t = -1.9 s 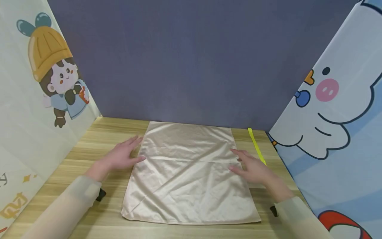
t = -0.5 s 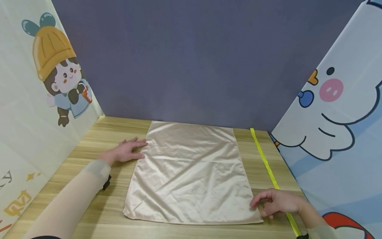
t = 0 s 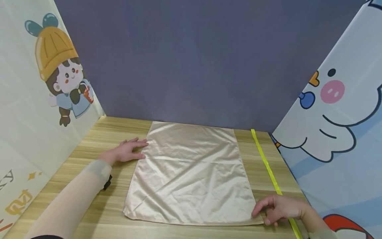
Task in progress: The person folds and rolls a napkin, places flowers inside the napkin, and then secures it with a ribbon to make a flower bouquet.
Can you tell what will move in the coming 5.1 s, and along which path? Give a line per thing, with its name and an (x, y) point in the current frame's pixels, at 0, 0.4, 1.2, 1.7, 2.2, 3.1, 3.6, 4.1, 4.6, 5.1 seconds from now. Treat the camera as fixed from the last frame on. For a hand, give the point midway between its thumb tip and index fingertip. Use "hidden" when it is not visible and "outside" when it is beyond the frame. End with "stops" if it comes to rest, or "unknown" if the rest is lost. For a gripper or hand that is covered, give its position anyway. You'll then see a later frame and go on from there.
champagne satin napkin: (193, 170) (193, 170) (193, 170) (193, 170) (192, 170) (192, 169) (191, 168) (190, 167) (188, 166) (185, 164)
right hand: (263, 221) (259, 222) (264, 222) (259, 209) (252, 194) (244, 177) (234, 164) (224, 156) (214, 144) (201, 135)

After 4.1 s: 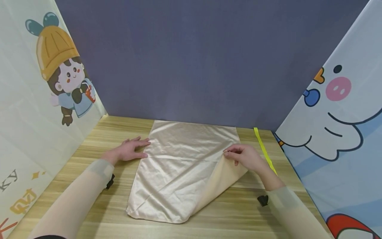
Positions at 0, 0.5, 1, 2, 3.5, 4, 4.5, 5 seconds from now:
champagne satin napkin: (192, 167) (191, 165) (187, 163) (176, 158) (166, 151) (165, 152) (169, 151) (169, 151)
right hand: (227, 155) (217, 143) (203, 134) (187, 117) (167, 109) (163, 115) (158, 120) (171, 124)

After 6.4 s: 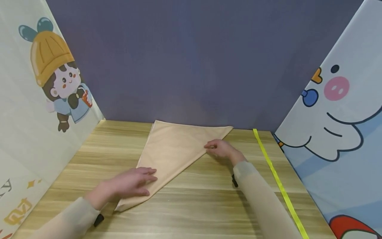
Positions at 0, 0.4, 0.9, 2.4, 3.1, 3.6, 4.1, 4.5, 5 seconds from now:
left hand: (153, 188) (142, 173) (132, 186) (138, 207) (146, 158) (149, 161) unknown
right hand: (207, 149) (208, 150) (208, 150) (209, 149) (209, 149) (210, 150) (185, 164) (158, 195) (159, 189)

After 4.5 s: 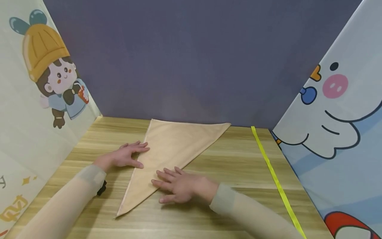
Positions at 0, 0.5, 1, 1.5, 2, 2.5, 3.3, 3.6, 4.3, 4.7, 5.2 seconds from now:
right hand: (155, 193) (156, 186) (166, 170) (169, 169) (181, 158) unknown

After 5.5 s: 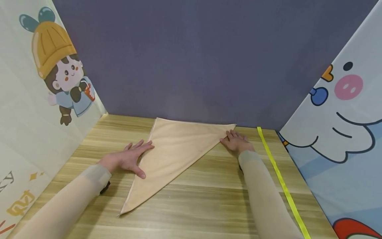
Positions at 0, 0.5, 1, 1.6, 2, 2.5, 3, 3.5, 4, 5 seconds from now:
right hand: (226, 135) (227, 136) (229, 135) (225, 136) (220, 137) (208, 149) (182, 165) unknown

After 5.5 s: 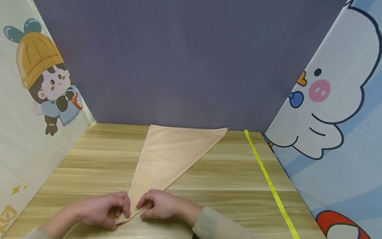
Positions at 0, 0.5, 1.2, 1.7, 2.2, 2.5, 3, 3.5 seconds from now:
left hand: (120, 227) (127, 214) (130, 214) (127, 216) (130, 212) (130, 212) (130, 208) (127, 212)
right hand: (140, 216) (140, 216) (138, 219) (138, 219) (132, 219) (132, 217) (135, 214) (134, 218)

